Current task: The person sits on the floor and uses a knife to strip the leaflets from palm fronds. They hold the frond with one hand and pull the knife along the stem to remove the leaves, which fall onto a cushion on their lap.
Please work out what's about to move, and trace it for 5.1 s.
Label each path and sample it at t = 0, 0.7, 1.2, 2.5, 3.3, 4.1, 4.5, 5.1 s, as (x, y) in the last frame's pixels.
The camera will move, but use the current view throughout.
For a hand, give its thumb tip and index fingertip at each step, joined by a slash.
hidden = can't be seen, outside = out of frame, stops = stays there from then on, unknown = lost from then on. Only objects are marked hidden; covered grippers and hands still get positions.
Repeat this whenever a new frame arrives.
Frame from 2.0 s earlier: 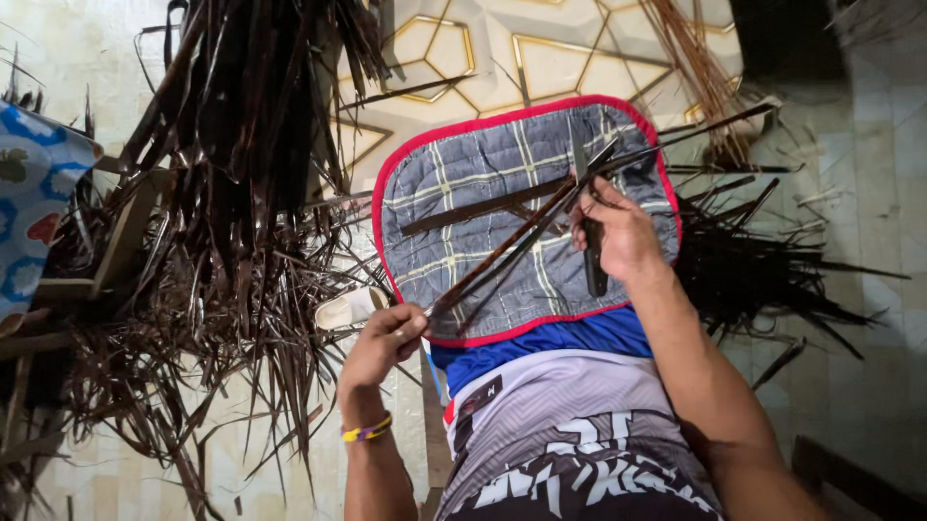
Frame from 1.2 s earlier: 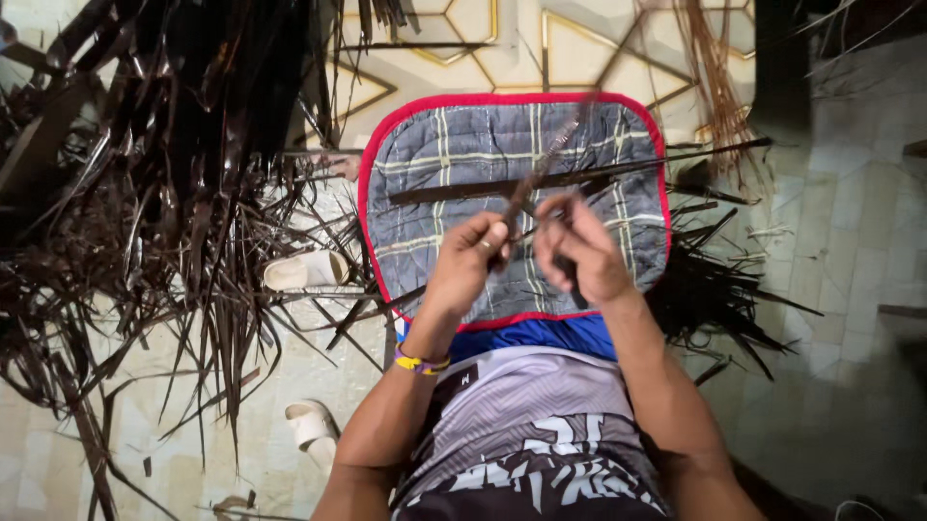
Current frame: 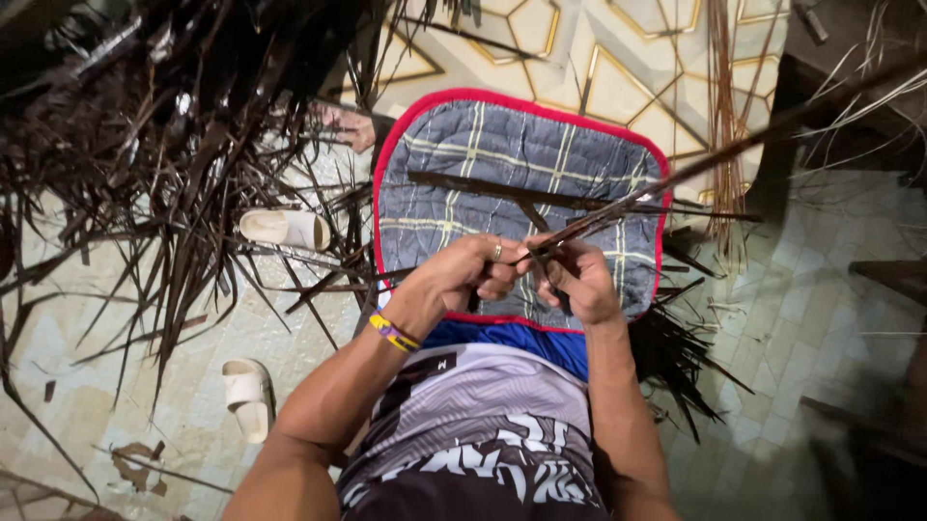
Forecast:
black-handled knife: (546, 253) (534, 246) (524, 244) (552, 220) (578, 234) (590, 255) (593, 261) (609, 239)
dark palm leaflet with thin midrib: (666, 181) (641, 172) (588, 192) (568, 190) (526, 224) (531, 216) (518, 220) (518, 134)
left hand: (524, 254)/(522, 268) (529, 245)/(525, 262) (507, 246)/(509, 250) (520, 176)/(520, 162) (496, 244)/(504, 238) (448, 247)/(459, 223) (442, 242)/(447, 224) (431, 212)/(442, 220)
right hand: (544, 265)/(528, 239) (536, 248)/(533, 230) (524, 246)/(534, 230) (550, 216)/(561, 198) (575, 221)/(582, 203) (606, 207)/(606, 200) (603, 215)/(597, 214) (600, 205)/(595, 220)

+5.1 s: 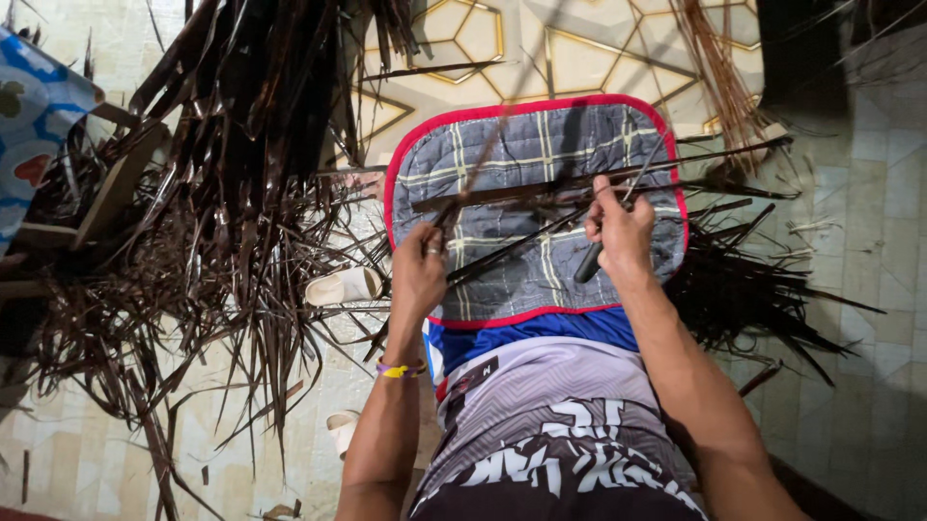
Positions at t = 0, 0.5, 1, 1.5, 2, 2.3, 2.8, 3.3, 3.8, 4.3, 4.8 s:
black-handled knife: (621, 207) (560, 211) (544, 238) (549, 250) (541, 246) (540, 227) (582, 222) (573, 204) (596, 192) (537, 227) (562, 228)
dark palm leaflet with thin midrib: (492, 142) (548, 101) (583, 136) (666, 163) (585, 169) (586, 134) (550, 230) (560, 202) (510, 229) (547, 192) (581, 159)
left hand: (438, 239)/(451, 243) (513, 224)/(521, 227) (521, 216)/(536, 234) (531, 227)/(535, 230) (516, 230)/(518, 249) (508, 240)/(518, 236) (485, 272)/(489, 261) (515, 228)/(526, 227) (403, 240)/(409, 245) (525, 216)/(528, 221) (501, 240)/(517, 249)
right hand: (599, 177)/(601, 192) (566, 210)/(557, 179) (533, 228)/(522, 257) (546, 245)/(520, 217) (540, 248)/(522, 232) (535, 231)/(527, 217) (581, 186)/(578, 168) (572, 190)/(577, 167) (599, 172)/(604, 156) (540, 212)/(527, 214) (561, 213)/(545, 189)

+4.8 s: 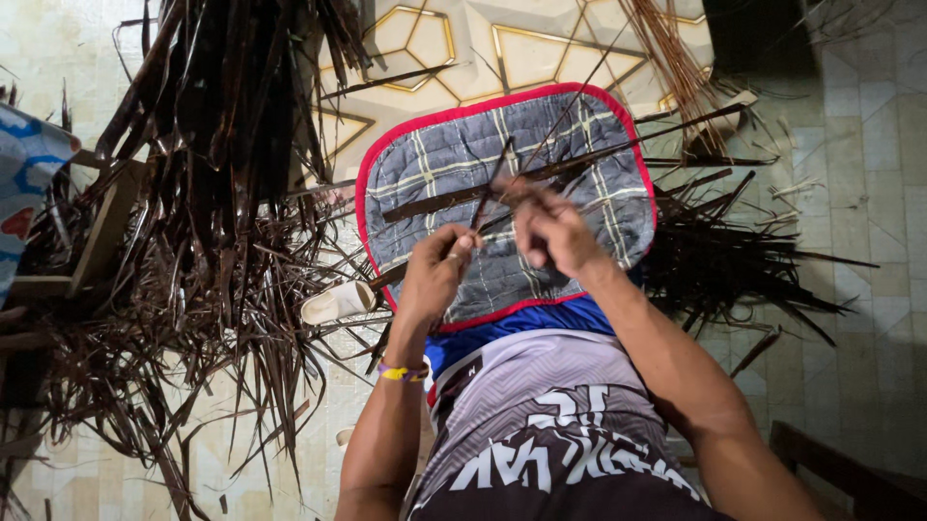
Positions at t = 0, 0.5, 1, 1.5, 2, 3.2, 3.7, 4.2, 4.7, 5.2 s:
black-handled knife: (527, 221) (522, 223) (508, 203) (549, 183) (533, 192) (549, 201) (506, 213) (519, 214) (553, 220) (508, 246)
dark palm leaflet with thin midrib: (536, 152) (516, 183) (516, 127) (484, 106) (526, 183) (488, 140) (528, 182) (532, 191) stops
left hand: (468, 240)/(484, 247) (482, 245)/(491, 260) (457, 237)/(472, 241) (437, 214)/(444, 207) (475, 234)/(485, 225) (454, 202)/(463, 193) (477, 229)/(488, 226) (478, 235)/(483, 228) (474, 243)/(485, 246) (476, 237)/(485, 248)
right hand: (525, 207)/(506, 185) (519, 212)/(505, 219) (506, 211)/(500, 176) (513, 230)/(559, 152) (542, 227)/(540, 166) (556, 208)/(557, 219) (506, 218)/(488, 185) (517, 215)/(504, 200) (547, 196)/(533, 178) (501, 238)/(485, 225)

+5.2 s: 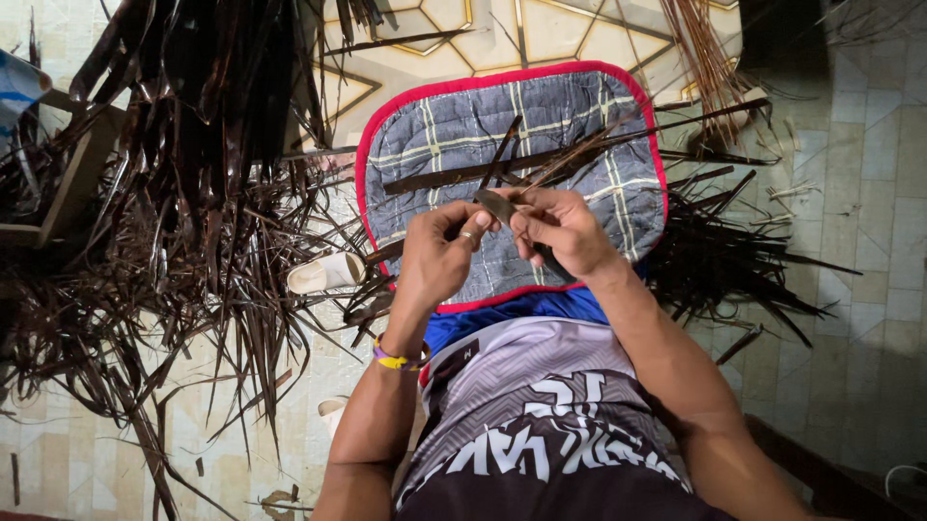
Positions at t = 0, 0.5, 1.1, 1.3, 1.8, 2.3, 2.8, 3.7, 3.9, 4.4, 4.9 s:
black-handled knife: (519, 226) (587, 189) (509, 242) (557, 228) (622, 190) (549, 236) (621, 185) (583, 203) (594, 178) (587, 208) (532, 236)
left hand: (486, 214)/(495, 226) (469, 233)/(476, 238) (481, 213)/(491, 222) (466, 226)/(475, 233) (427, 241)/(433, 248) (472, 219)/(479, 219) (402, 220)/(412, 224) (473, 240)/(463, 226) (456, 246)/(459, 243) (452, 211)/(459, 212) (477, 228)/(485, 229)
right hand: (512, 217)/(497, 202) (588, 164)/(572, 138) (494, 228)/(476, 207) (540, 192)/(523, 174) (642, 132)/(634, 124) (531, 196)/(514, 175) (644, 133)/(625, 111) (588, 164)/(568, 152) (600, 151)/(582, 139) (597, 155)/(575, 136) (519, 208)/(500, 189)

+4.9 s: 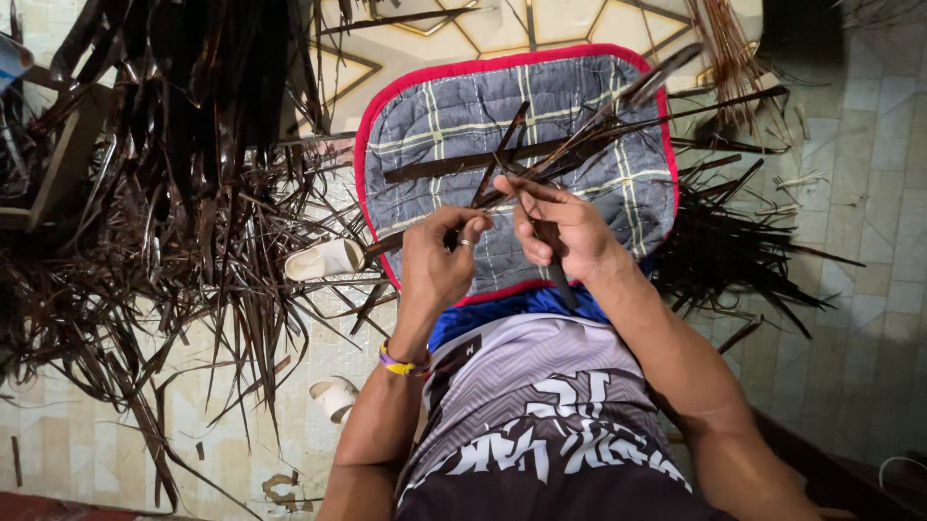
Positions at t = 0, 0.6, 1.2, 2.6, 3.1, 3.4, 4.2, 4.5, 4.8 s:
black-handled knife: (539, 229) (602, 197) (559, 217) (543, 197) (569, 180) (549, 176) (537, 214) (519, 227) (564, 203)
dark palm leaflet with thin midrib: (558, 162) (550, 169) (548, 164) (547, 153) (467, 174) (473, 138) (512, 160) (543, 175) (534, 173)
left hand: (482, 220)/(490, 221) (438, 247)/(448, 248) (470, 223)/(479, 229) (494, 198)/(509, 203) (420, 233)/(435, 231) (431, 202)/(446, 202) (469, 206)/(485, 211) (487, 217)/(494, 232) (478, 223)/(490, 225)
right hand: (526, 200)/(506, 179) (595, 146)/(569, 133) (546, 177)/(530, 166) (536, 174)/(532, 175) (561, 152)/(558, 145) (559, 189)/(566, 171) (537, 225)/(523, 204) (506, 224)/(489, 199) (554, 175)/(545, 169)

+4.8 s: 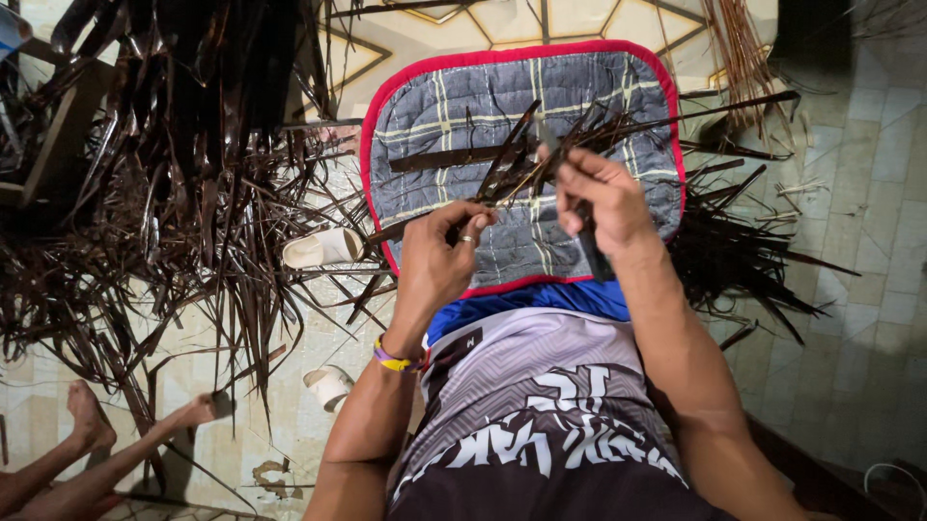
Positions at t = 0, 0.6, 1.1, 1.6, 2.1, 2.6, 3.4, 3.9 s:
black-handled knife: (572, 200) (549, 161) (608, 154) (555, 198) (568, 228) (597, 219) (545, 235) (607, 197)
dark palm leaflet with thin midrib: (543, 168) (489, 149) (489, 134) (541, 165) (523, 171) (542, 174) (531, 166) (552, 164)
left hand: (485, 216)/(497, 218) (441, 206)/(451, 203) (453, 188)/(465, 189) (489, 216)/(501, 216) (468, 219)/(480, 216) (474, 229)/(485, 227) (475, 219)/(488, 218) (471, 235)/(484, 235)
right hand: (563, 170)/(554, 164) (544, 172)/(550, 154) (609, 127)/(600, 128) (549, 165)/(536, 156) (544, 185)/(523, 163) (584, 166)/(556, 151) (517, 200)/(494, 182) (613, 133)/(592, 117)

